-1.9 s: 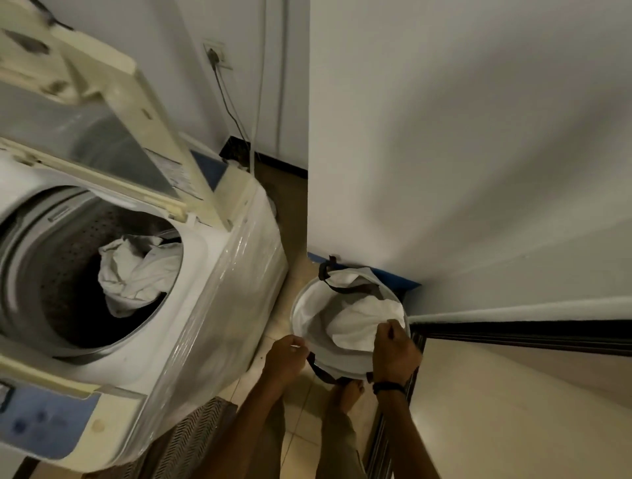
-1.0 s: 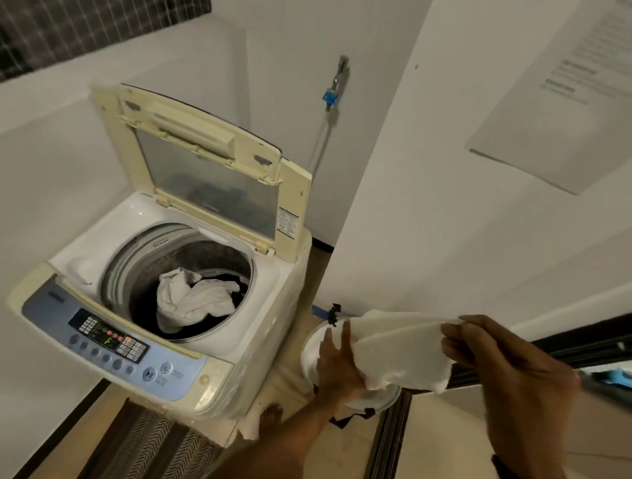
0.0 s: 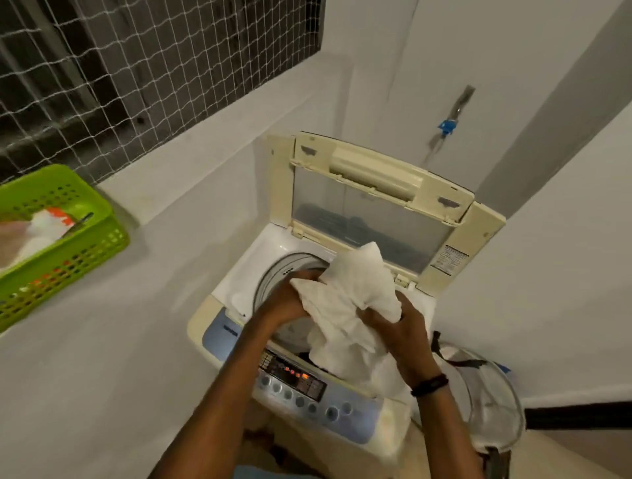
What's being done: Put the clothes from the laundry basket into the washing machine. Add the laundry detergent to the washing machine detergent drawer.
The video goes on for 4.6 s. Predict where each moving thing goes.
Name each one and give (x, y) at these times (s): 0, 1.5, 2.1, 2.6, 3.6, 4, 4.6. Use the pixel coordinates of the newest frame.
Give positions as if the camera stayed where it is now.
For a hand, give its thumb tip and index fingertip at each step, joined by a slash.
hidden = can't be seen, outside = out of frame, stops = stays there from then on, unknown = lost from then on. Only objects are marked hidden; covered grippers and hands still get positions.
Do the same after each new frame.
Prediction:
white garment: (351, 311) (309, 333) stops
left hand: (322, 299)/(316, 275) (295, 296)/(300, 291) (305, 278)/(306, 276) (334, 249)/(335, 260) (341, 252)/(342, 269) (333, 259)/(330, 277) (232, 253)/(226, 253)
right hand: (358, 306)/(374, 287) (356, 312)/(347, 319) (351, 284)/(347, 289) (356, 264)/(351, 273) (351, 271)/(349, 279) (347, 277)/(342, 289) (265, 264)/(262, 264)

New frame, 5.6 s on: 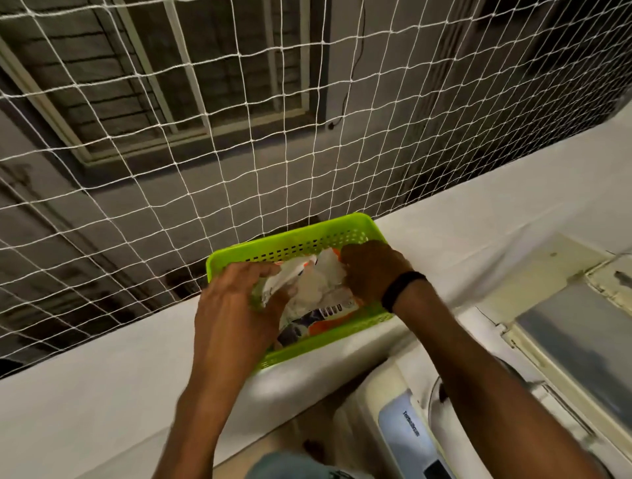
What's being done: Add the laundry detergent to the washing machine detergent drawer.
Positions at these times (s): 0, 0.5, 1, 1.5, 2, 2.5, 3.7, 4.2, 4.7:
metal spoon: (331, 289) (334, 288) (340, 281) (483, 320) (621, 448) (566, 434) (449, 293) (328, 273) (319, 288)
white and orange detergent bag: (311, 294) (311, 294) (310, 293) (257, 270) (257, 270) (257, 270) (257, 270) (300, 283) (305, 285)
left hand: (292, 285)/(278, 269) (283, 280)/(274, 268) (290, 280)/(277, 265) (425, 293)/(418, 283) (549, 404)/(552, 391) (527, 423)/(531, 390) (397, 278)/(398, 258) (273, 272)/(270, 264) (280, 270)/(273, 265)
right hand: (347, 269)/(342, 256) (349, 266)/(358, 261) (377, 274)/(374, 286) (544, 338)/(536, 351) outside (577, 467)/(569, 465) (495, 330)/(485, 323) (351, 275)/(346, 275) (357, 293)/(350, 300)

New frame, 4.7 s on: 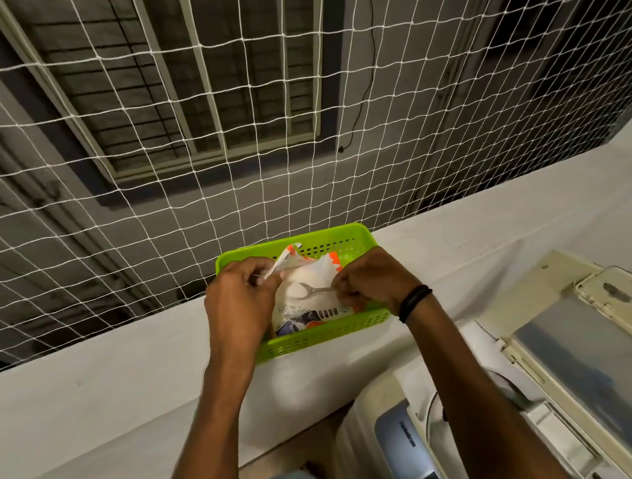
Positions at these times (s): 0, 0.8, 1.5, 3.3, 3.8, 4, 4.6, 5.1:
metal spoon: (316, 289) (498, 343) (596, 459) (540, 339) (328, 279) (320, 295) (322, 285) (364, 282)
white and orange detergent bag: (306, 292) (329, 292) (329, 292) (329, 292) (303, 294) (297, 292) (303, 291) (330, 286)
left hand: (279, 268)/(273, 264) (440, 289)/(441, 285) (536, 439)/(540, 413) (492, 339)/(488, 311) (257, 296)/(234, 257) (258, 301)/(242, 269) (267, 293)/(259, 273) (307, 268)/(307, 255)
right hand: (349, 292)/(343, 299) (545, 379)/(534, 367) outside (544, 363)/(526, 347) (350, 268)/(342, 267) (338, 283)/(338, 289) (349, 275)/(354, 290) (406, 281)/(403, 284)

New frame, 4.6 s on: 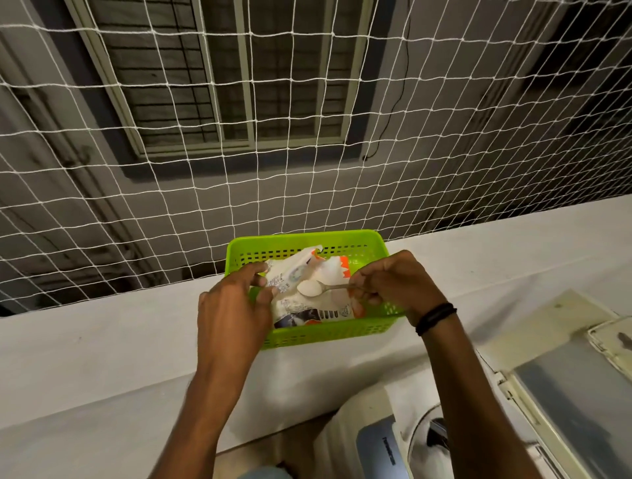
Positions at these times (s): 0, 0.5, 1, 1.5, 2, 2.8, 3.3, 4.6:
metal spoon: (329, 287) (372, 291) (547, 399) outside outside (544, 406) (363, 285) (324, 289)
white and orange detergent bag: (309, 290) (338, 289) (377, 298) (377, 298) (377, 298) (377, 298) (327, 290) (310, 294)
left hand: (273, 285)/(268, 265) (318, 267)/(320, 254) (495, 355)/(504, 343) (532, 462)/(541, 442) (501, 478)/(527, 450) (533, 387)/(540, 360) (311, 275)/(306, 245) (289, 256)/(288, 246)
right hand: (357, 281)/(360, 298) (414, 297)/(410, 300) (591, 439)/(586, 429) outside outside (579, 458)/(563, 445) (395, 296)/(390, 292) (348, 278)/(347, 281)

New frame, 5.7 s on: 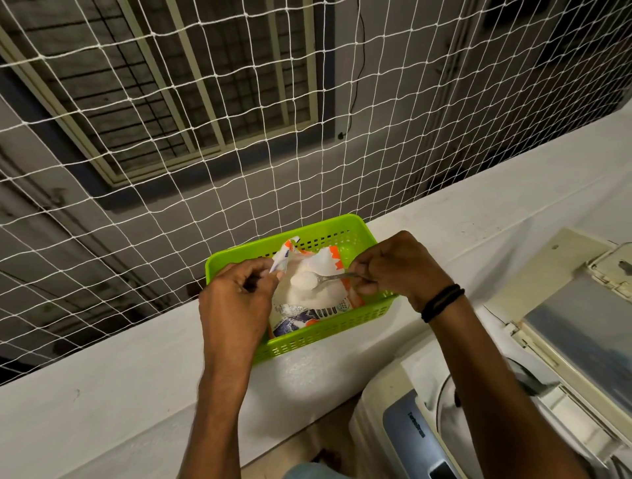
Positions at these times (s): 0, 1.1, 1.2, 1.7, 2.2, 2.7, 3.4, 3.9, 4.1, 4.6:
metal spoon: (326, 278) (417, 290) (438, 296) (605, 408) (609, 440) (604, 430) (605, 434) (611, 440) (607, 438) (531, 312)
white and orange detergent bag: (308, 292) (266, 288) stops
left hand: (277, 268)/(273, 257) (363, 253)/(363, 242) (395, 259)/(400, 249) (543, 345)/(542, 338) (549, 399)/(539, 407) (542, 403)/(541, 405) (544, 402)/(540, 407) (546, 402)/(541, 406) (550, 393)/(552, 398) (480, 291)/(481, 275)
right hand: (357, 267)/(356, 280) (469, 299)/(460, 299) (500, 315)/(487, 312) outside (628, 477)/(617, 462) outside/(612, 458) outside/(608, 454) outside/(626, 470) (624, 477)/(622, 471) (574, 359)/(556, 345)

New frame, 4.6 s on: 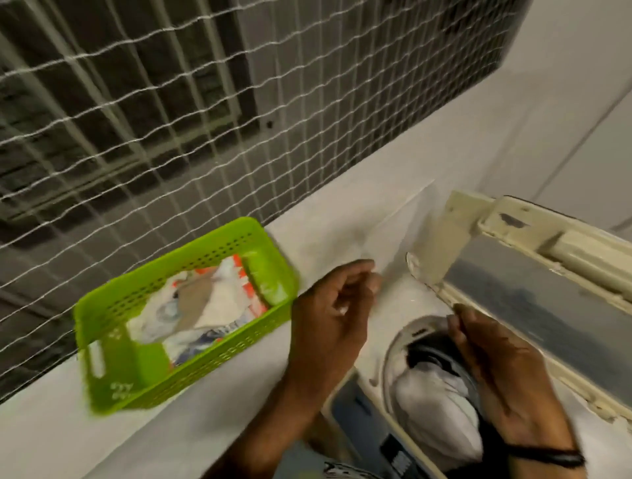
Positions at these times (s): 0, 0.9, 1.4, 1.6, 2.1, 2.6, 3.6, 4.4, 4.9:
metal spoon: (427, 281) (191, 296) (205, 297) (207, 289) (207, 291) (267, 282) (538, 375) (521, 368) (506, 344)
white and orange detergent bag: (197, 311) (231, 307) (227, 308) (227, 310) (219, 311) (216, 304) stops
left hand: (360, 279)/(360, 263) (131, 303)/(134, 296) (134, 303)/(133, 293) (140, 305)/(139, 295) (145, 305)/(141, 296) (162, 292)/(160, 277) (472, 354)/(472, 363) (468, 353)/(466, 362) (460, 315)/(466, 316)
right hand: (464, 319)/(450, 309) (214, 280)/(212, 288) (237, 282)/(241, 286) (238, 273)/(242, 280) (238, 276)/(243, 281) (318, 276)/(312, 274) (554, 401)/(546, 394) (536, 402)/(535, 387) (530, 380)/(526, 373)

